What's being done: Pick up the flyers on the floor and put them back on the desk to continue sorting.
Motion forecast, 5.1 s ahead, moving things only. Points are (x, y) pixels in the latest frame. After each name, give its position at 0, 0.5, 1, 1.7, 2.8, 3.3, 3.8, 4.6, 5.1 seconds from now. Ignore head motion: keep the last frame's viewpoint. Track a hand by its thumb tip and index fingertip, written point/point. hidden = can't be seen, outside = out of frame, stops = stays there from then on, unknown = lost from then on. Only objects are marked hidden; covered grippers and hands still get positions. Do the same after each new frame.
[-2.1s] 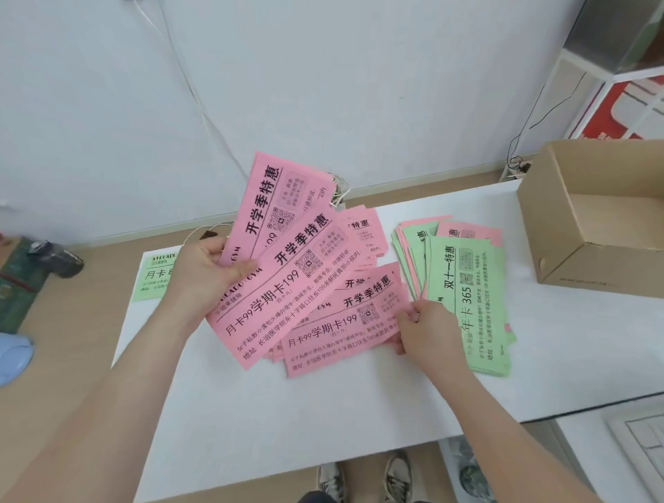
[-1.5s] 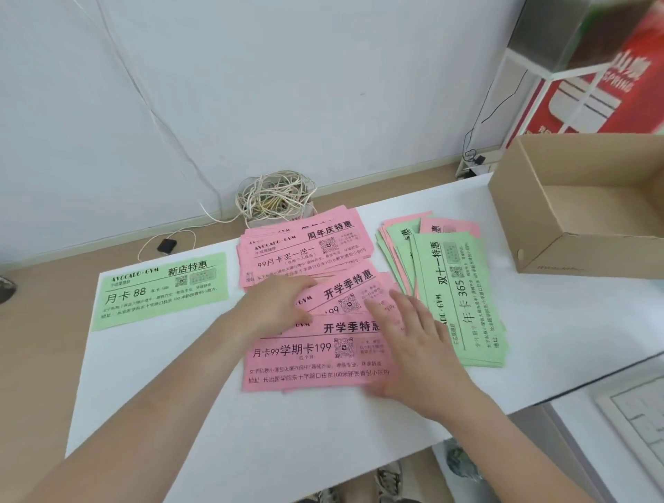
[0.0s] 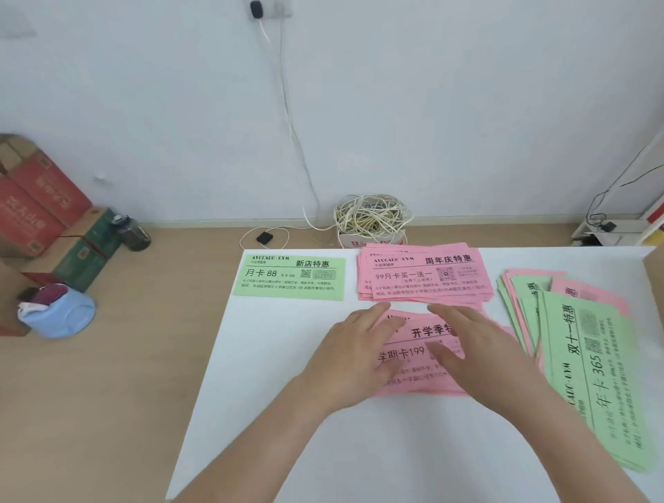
pink anniversary flyer: hidden (309, 267) (309, 267) (309, 267) (313, 264) (332, 270) (385, 270) (423, 303) (415, 238)
pink anniversary flyer: hidden hidden (356, 284) (356, 284) (334, 292) (336, 294) (366, 278) (438, 307) (436, 224)
pink anniversary flyer: hidden hidden hidden (467, 361) (467, 361) (467, 361) (467, 361) (460, 360) (431, 259)
left hand: (404, 358)/(402, 310) (54, 371)/(75, 362) (92, 270)/(109, 260) (260, 216)/(274, 210) (311, 267)/(318, 263) (328, 269)/(334, 267) (373, 266)/(378, 265) (416, 294)/(432, 299) (408, 231)/(421, 229)
right hand: (426, 338)/(425, 297) (127, 339)/(132, 312) (156, 270)/(194, 250) (285, 225)/(309, 224) (343, 284)/(347, 283) (337, 296)/(351, 292) (381, 277)/(392, 281) (448, 346)/(451, 346) (425, 246)/(422, 244)

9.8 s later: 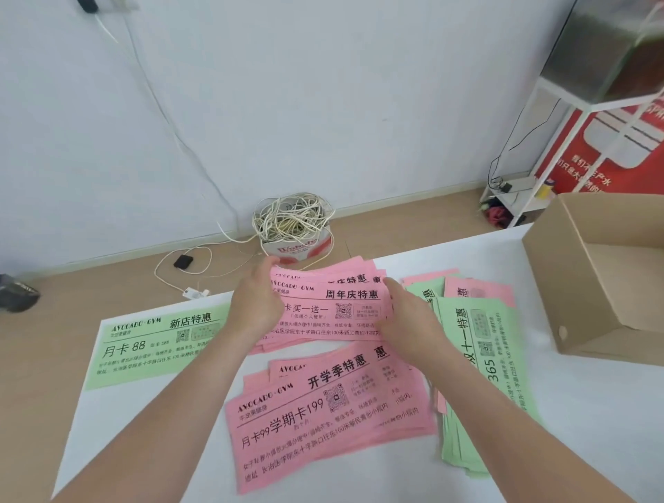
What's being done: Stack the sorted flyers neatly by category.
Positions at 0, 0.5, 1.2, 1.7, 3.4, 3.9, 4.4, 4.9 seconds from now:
green 365 flyer bunch: (486, 363) (486, 363) (481, 382) (498, 406) (317, 410) (216, 450) outside outside
green 365 flyer: hidden hidden hidden hidden outside outside (121, 488) (161, 497)
left hand: (271, 293)/(279, 255) (326, 331)/(325, 274) (486, 368)/(482, 306) (502, 359)/(543, 321) outside unknown
right hand: (387, 317)/(381, 283) (406, 328)/(417, 284) (499, 396)/(514, 364) (539, 353)/(528, 323) (370, 439)/(368, 443) (275, 441)/(274, 448) (225, 478)/(242, 485) (235, 471)/(220, 442)

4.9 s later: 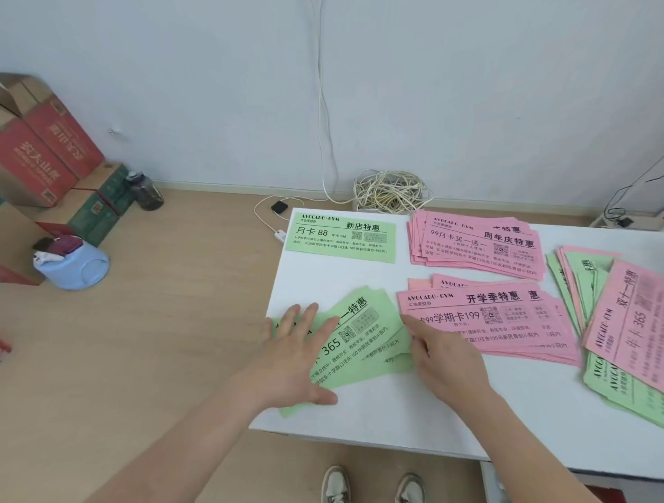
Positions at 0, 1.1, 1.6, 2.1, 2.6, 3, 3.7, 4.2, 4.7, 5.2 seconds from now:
green 365 flyer bunch: (342, 347) (337, 291) (324, 290) stops
green 365 flyer: (337, 337) (338, 288) (325, 288) stops
pink 365 flyer bunch: (631, 319) (631, 319) (631, 319) (656, 321) outside outside (528, 347) (492, 418) (477, 439) (513, 419)
pink 365 flyer: hidden hidden hidden hidden hidden hidden outside (636, 342) (516, 395) (518, 408)
left hand: (336, 395)/(334, 313) (322, 317)/(351, 271) (480, 356)/(495, 315) (658, 356)/(641, 316) (630, 355)/(632, 327) (611, 317)/(649, 313) (470, 339)/(493, 291) (433, 385)/(455, 349) (447, 377)/(449, 338) (475, 392)/(473, 343)
right hand: (416, 329)/(398, 310) (397, 320)/(384, 280) (593, 371)/(627, 330) (663, 379)/outside outside outside (593, 396)/(626, 366) (596, 364)/(610, 377) (497, 448)/(494, 443) (503, 464)/(519, 405)

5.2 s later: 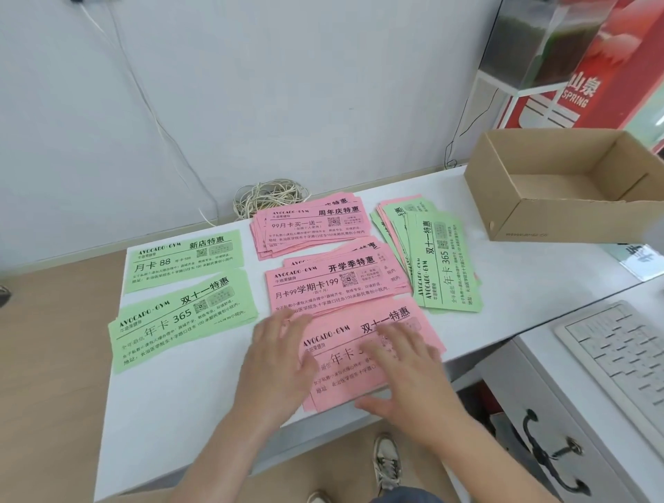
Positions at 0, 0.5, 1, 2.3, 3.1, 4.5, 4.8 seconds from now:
green 365 flyer bunch: (442, 259) (442, 259) (442, 259) (456, 250) (497, 248) (366, 270) (348, 272)
left hand: (315, 350)/(307, 310) (344, 400)/(336, 334) (379, 367)/(363, 309) (466, 283)/(448, 273) (438, 261)/(452, 260) (340, 273)/(327, 259) (334, 278)/(325, 260)
right hand: (352, 400)/(358, 344) (407, 377)/(395, 311) (412, 306)/(444, 264) (471, 298)/(466, 284) (526, 266)/(511, 266) (489, 263)/(488, 265) (467, 235)/(463, 223)

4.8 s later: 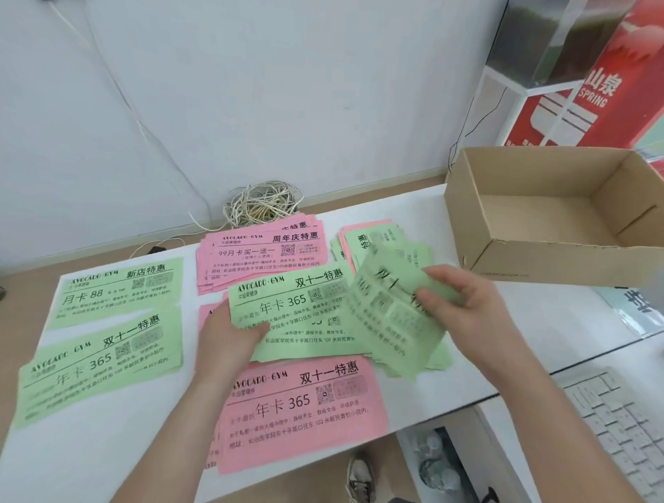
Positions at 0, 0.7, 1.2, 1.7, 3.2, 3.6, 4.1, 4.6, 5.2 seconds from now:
green 365 flyer bunch: (296, 311) (302, 312) (167, 338) (78, 434) (97, 365) stops
green 365 flyer: (394, 309) (324, 344) (189, 362) (87, 432) (97, 369) stops
green 88 flyer: hidden (408, 295) (408, 295) (408, 295) (408, 295) (408, 295) (407, 313) (364, 298) (306, 336)
green 199 flyer: hidden hidden hidden hidden hidden hidden hidden (411, 324) (404, 305)
left hand: (267, 326)/(259, 304) (278, 328)/(260, 299) (97, 400)/(88, 373) outside (260, 366)/(271, 326) (399, 359)/(399, 308) (401, 341)/(385, 280) (332, 301)/(338, 266) (278, 345)/(286, 309)
right hand: (414, 290)/(410, 276) (376, 318)/(388, 317) (245, 333)/(225, 317) (131, 414)/(102, 395) (357, 376)/(396, 304) (417, 355)/(430, 314) (428, 348)/(431, 328) (412, 298)/(433, 248) (443, 266)/(448, 275)

